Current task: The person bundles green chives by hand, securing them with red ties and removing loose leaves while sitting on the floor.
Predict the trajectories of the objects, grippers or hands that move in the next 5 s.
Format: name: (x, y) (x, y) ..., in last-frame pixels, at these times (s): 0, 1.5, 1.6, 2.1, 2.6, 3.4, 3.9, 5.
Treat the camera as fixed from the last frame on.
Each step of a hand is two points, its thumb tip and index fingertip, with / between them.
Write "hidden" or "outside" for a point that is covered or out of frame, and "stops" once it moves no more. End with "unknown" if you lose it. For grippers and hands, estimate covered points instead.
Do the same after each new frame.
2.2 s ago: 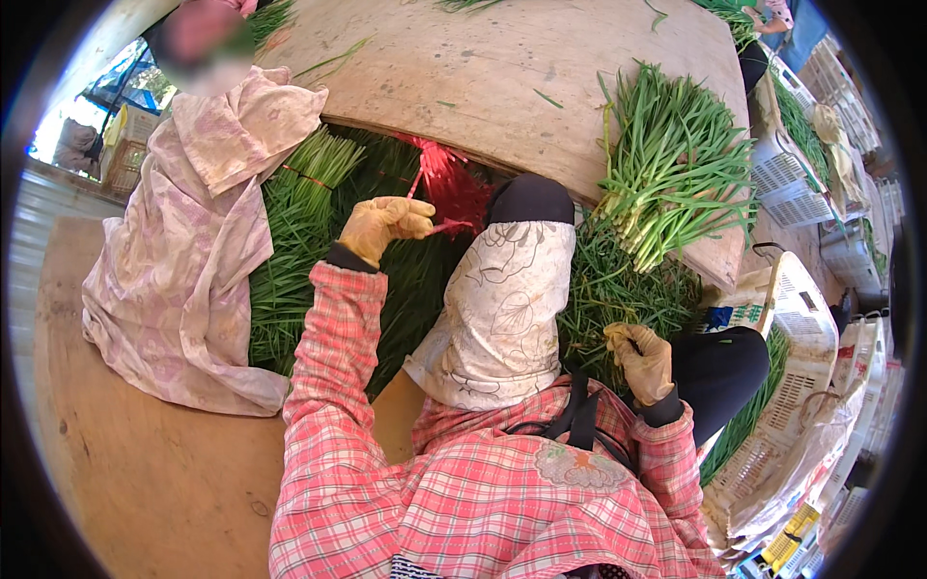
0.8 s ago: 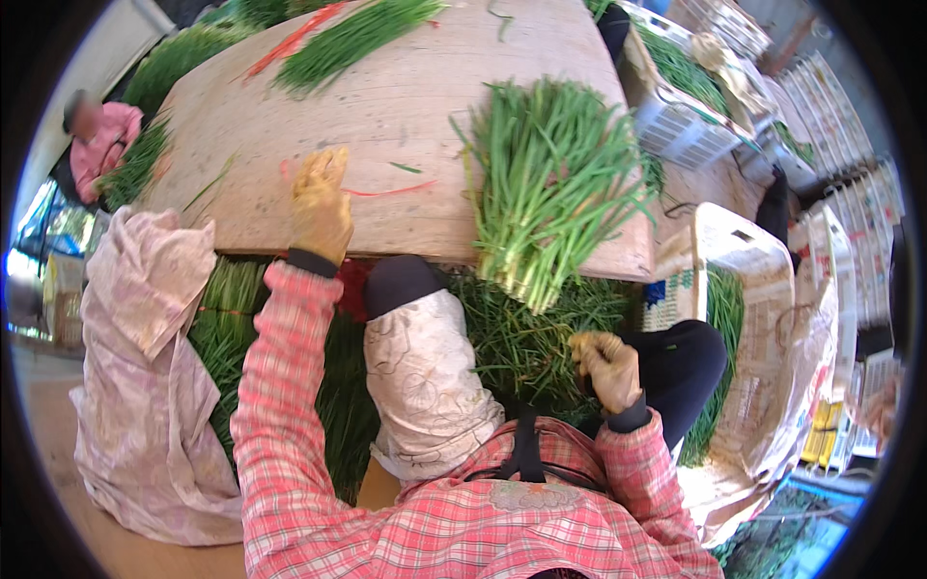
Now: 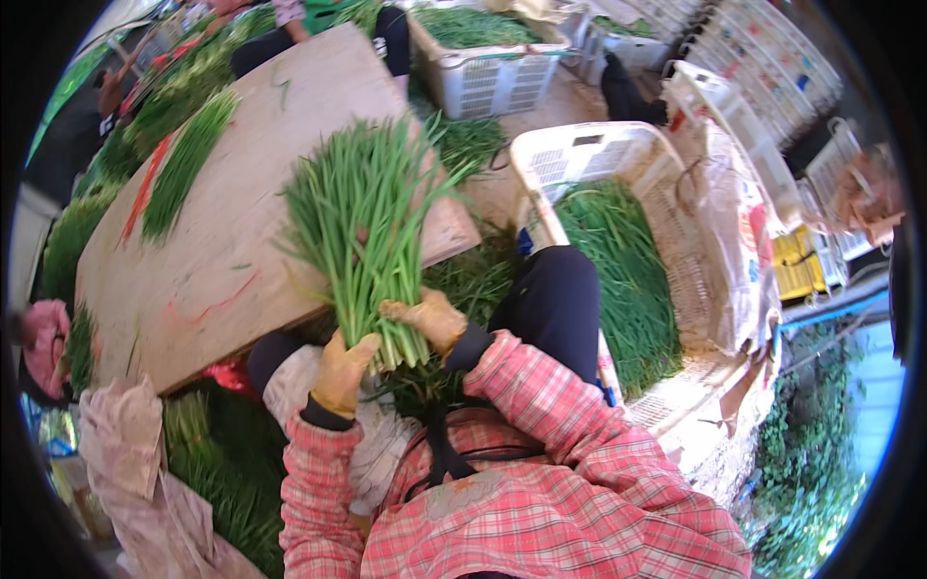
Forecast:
bunch of green chives: (369, 239) (316, 134) (317, 106) (328, 111) (317, 146) (284, 169) (247, 276) (290, 344)
left hand: (373, 334)/(376, 317) (318, 191)/(304, 143) (300, 149)/(292, 103) (351, 124)/(353, 77) (316, 63)/(323, 52) (240, 81)/(239, 82) (135, 269)/(148, 269) (214, 403)/(217, 394)
right hand: (388, 302)/(387, 296) (331, 233)/(349, 151) (318, 188)/(329, 121) (319, 149)/(316, 103) (332, 133)/(346, 88) (367, 196)/(368, 184) (359, 313)/(357, 274) (373, 322)/(396, 308)

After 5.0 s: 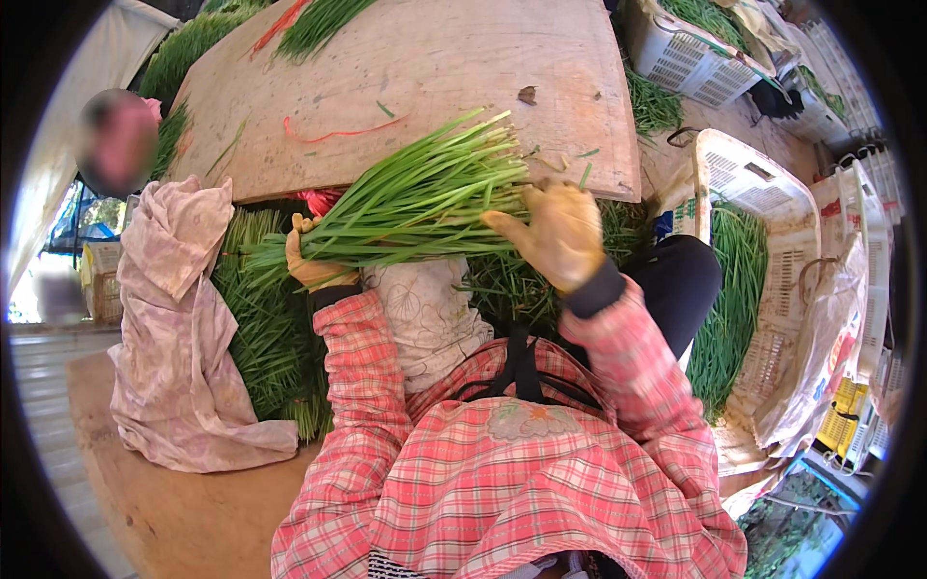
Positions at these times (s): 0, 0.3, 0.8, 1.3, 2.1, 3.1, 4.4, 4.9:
bunch of green chives: (406, 203) (409, 208) (404, 219) (409, 214) (411, 215) (407, 199) (402, 226) (403, 224)
left hand: (294, 230)/(302, 223) (297, 229)/(301, 227) (308, 230)/(313, 219) (311, 227)/(317, 223) (313, 227)/(319, 214) (304, 248)/(308, 241) (310, 247)/(316, 247) (312, 249)/(317, 243)
right hand: (517, 221)/(542, 219) (491, 224)/(511, 210) (514, 209)/(512, 203) (617, 208)/(616, 192) (512, 221)/(498, 207) (606, 222)/(610, 198) (515, 199)/(522, 188) (497, 240)/(503, 218)

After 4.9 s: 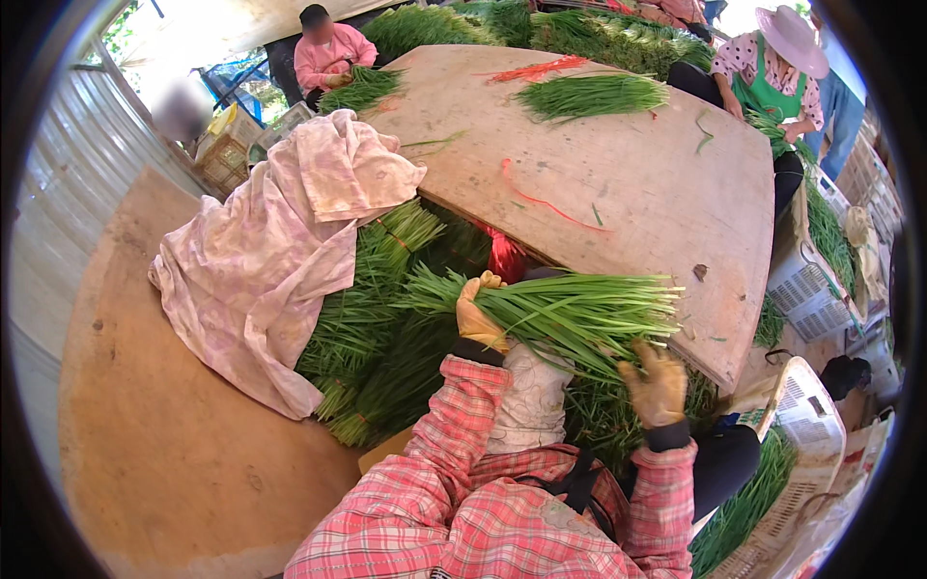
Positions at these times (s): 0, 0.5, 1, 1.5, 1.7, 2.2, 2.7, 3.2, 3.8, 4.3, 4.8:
left hand: (477, 278)/(485, 277) (481, 279)/(488, 287) (464, 273)/(473, 274) (476, 271)/(474, 278) (474, 271)/(472, 280) (472, 273)/(471, 280) (459, 271)/(474, 268) (455, 270)/(467, 270) (455, 271)/(470, 265) (457, 273)/(471, 268) (449, 277)/(464, 273)
right hand: (630, 367)/(642, 353) (635, 397)/(634, 405) (633, 373)/(638, 363) (614, 353)/(611, 337) (596, 381)/(589, 364) (598, 382)/(593, 358) (679, 366)/(682, 364) (634, 372)/(656, 349) (626, 366)/(621, 363) (605, 389)/(612, 388) (644, 399)/(652, 398)

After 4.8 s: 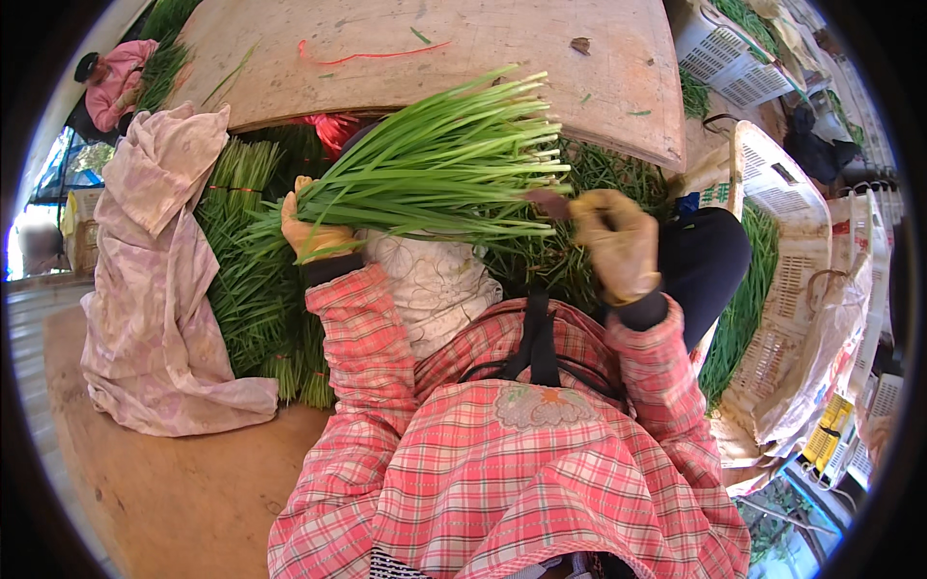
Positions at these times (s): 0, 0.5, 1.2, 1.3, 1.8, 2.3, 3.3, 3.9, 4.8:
bunch of green chives: (420, 171) (412, 161) (401, 162) (408, 165) (393, 158) (391, 158) (381, 149) (377, 154) (404, 167)
left hand: (291, 197)/(303, 183) (282, 203)/(295, 187) (299, 200)/(317, 183) (300, 198)/(315, 184) (319, 207)/(314, 199) (317, 207)/(317, 199) (303, 201)/(300, 192) (304, 209)/(301, 199) (301, 218)/(315, 203)
right hand: (572, 215)/(582, 209) (532, 198)/(535, 202) (491, 212)/(482, 209) (508, 214)/(501, 211) (616, 212)/(632, 187) (637, 184)/(618, 183) (496, 423)/(477, 395) (538, 448)/(522, 434) (594, 208)/(601, 184)

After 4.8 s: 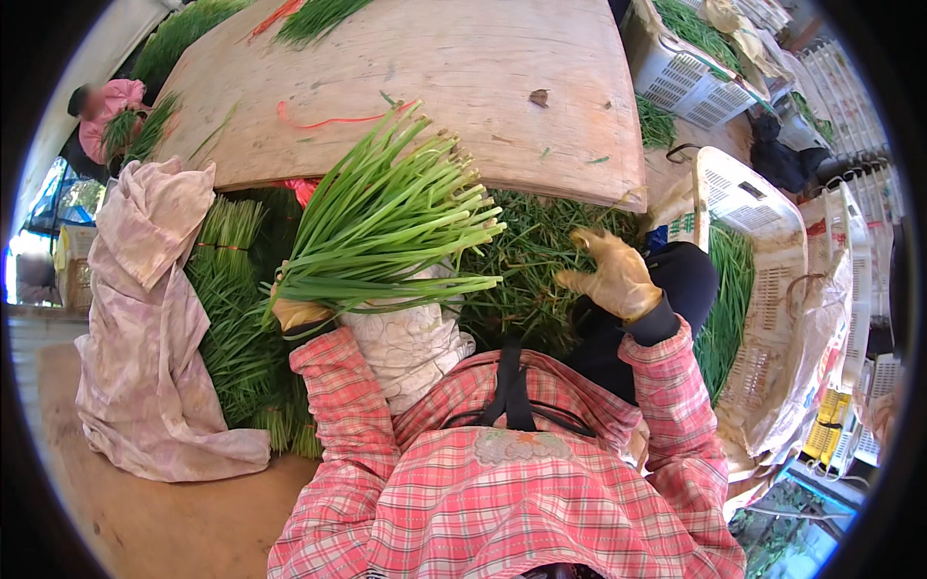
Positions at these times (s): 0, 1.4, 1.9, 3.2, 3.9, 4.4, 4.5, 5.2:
right hand: (559, 260)/(565, 236) (551, 275)/(559, 251) (525, 213)/(519, 211) (473, 231)/(477, 227) (472, 253)/(467, 255) (550, 235)/(539, 234) (545, 238)/(536, 237) (554, 243)/(539, 252)

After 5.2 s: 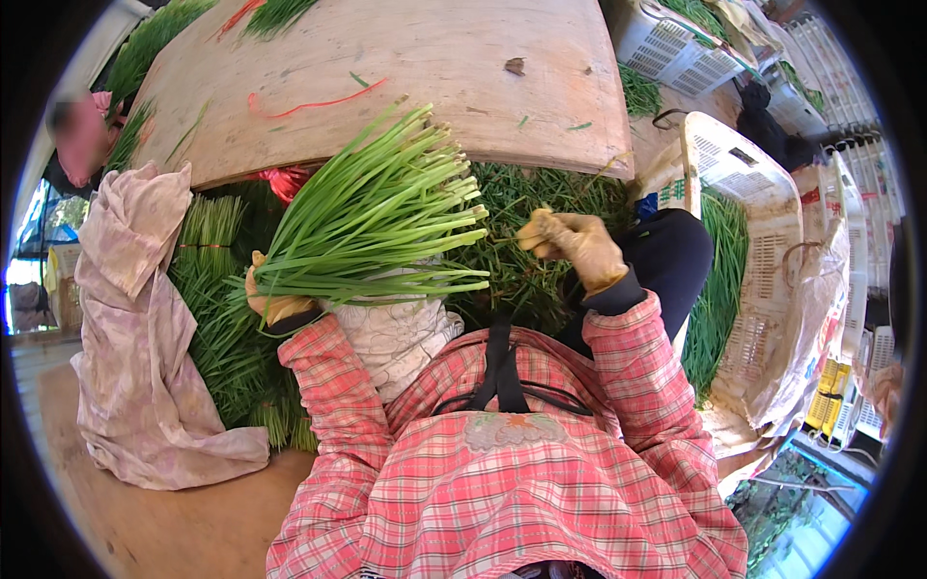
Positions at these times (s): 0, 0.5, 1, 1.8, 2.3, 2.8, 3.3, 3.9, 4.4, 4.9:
bunch of green chives: (366, 220) (364, 220) (364, 231) (367, 244) (362, 245) (365, 247) (357, 272) (361, 253) (364, 259) (368, 284)
left hand: (252, 265)/(261, 255) (254, 262)/(265, 257) (249, 266)/(264, 257) (249, 263)/(254, 248) (242, 265)/(248, 257) (240, 268)/(245, 265) (249, 285)/(257, 278) (249, 279)/(263, 277) (261, 264)/(282, 254) (246, 272)/(254, 308)
right hand: (535, 214)/(521, 225) (534, 219)/(520, 215) (511, 252)/(510, 255) (477, 219)/(489, 212) (475, 211)/(500, 204) (542, 221)/(548, 225) (457, 271)/(455, 252) (444, 271)/(471, 259) (541, 238)/(545, 231) (476, 268)/(483, 258)

